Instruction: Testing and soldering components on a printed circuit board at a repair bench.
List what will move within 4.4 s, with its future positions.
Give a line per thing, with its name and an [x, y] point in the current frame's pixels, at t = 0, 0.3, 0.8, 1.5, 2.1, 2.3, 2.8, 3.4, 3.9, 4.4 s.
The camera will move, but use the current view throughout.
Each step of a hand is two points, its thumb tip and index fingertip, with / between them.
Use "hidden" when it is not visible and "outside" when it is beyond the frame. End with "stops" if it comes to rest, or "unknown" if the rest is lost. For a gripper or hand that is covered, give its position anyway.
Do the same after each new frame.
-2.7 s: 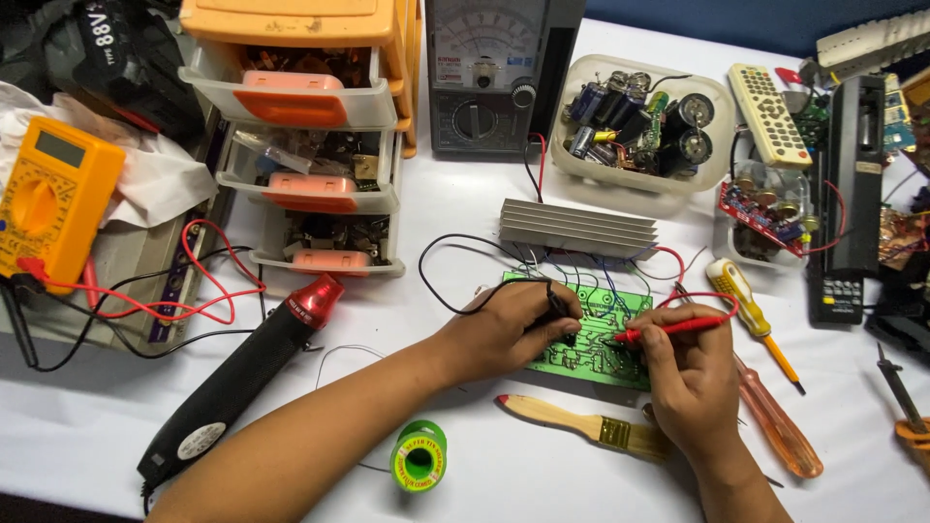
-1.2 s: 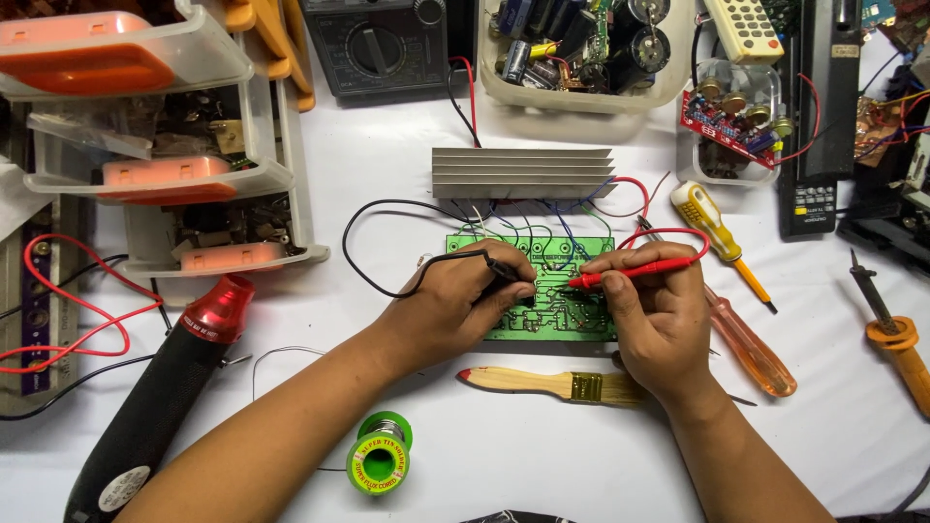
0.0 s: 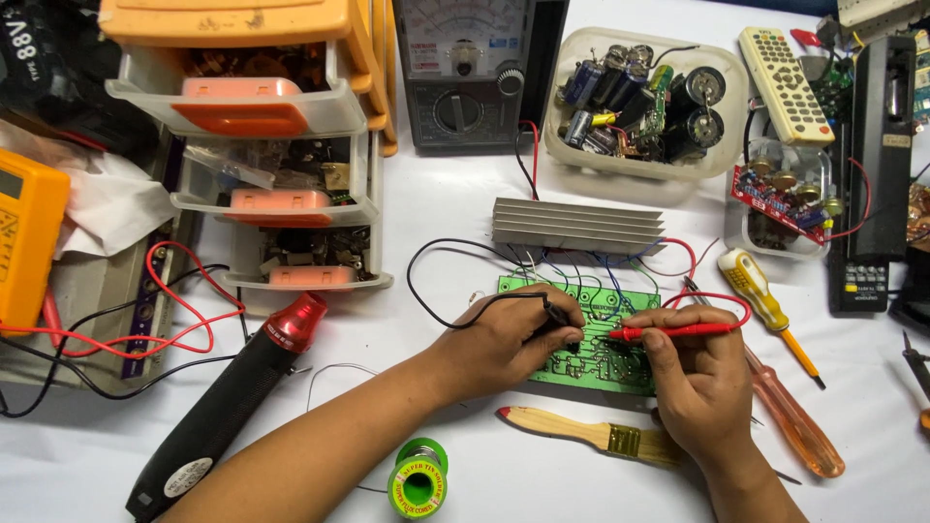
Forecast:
red multimeter probe: [670, 331] [670, 332] [670, 331] [684, 330] stops
right hand: [651, 333]/[667, 323] [652, 335]/[667, 323] [651, 333]/[664, 323] [665, 329]/[679, 322] stops

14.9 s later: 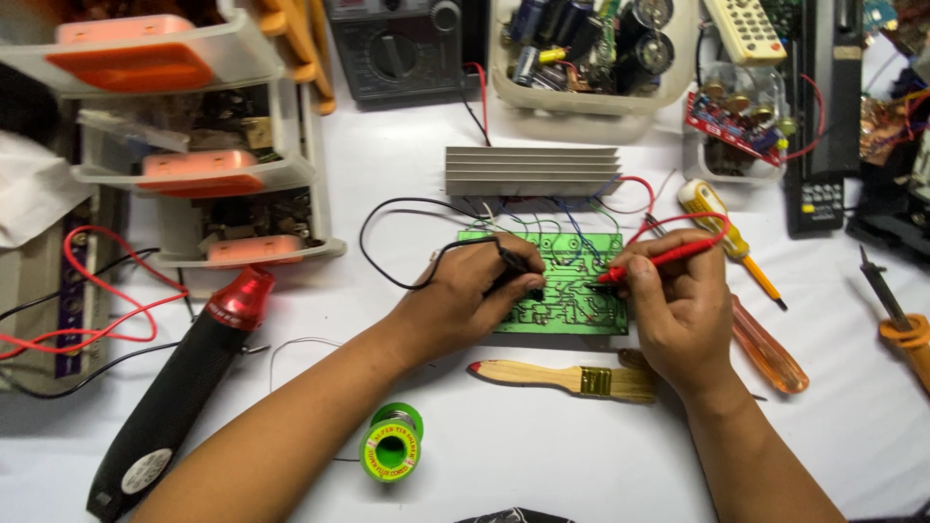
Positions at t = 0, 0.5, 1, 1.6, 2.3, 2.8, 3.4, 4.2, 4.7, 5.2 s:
red multimeter probe: [655, 260] [686, 257] [684, 256] [677, 260] [675, 254] [686, 261] stops
right hand: [641, 259]/[653, 250] [673, 255]/[681, 247] [672, 254]/[677, 243] [664, 253]/[673, 246] [647, 258]/[671, 237] [673, 263]/[687, 239] [664, 261]/[679, 244] [662, 265]/[679, 251] stops

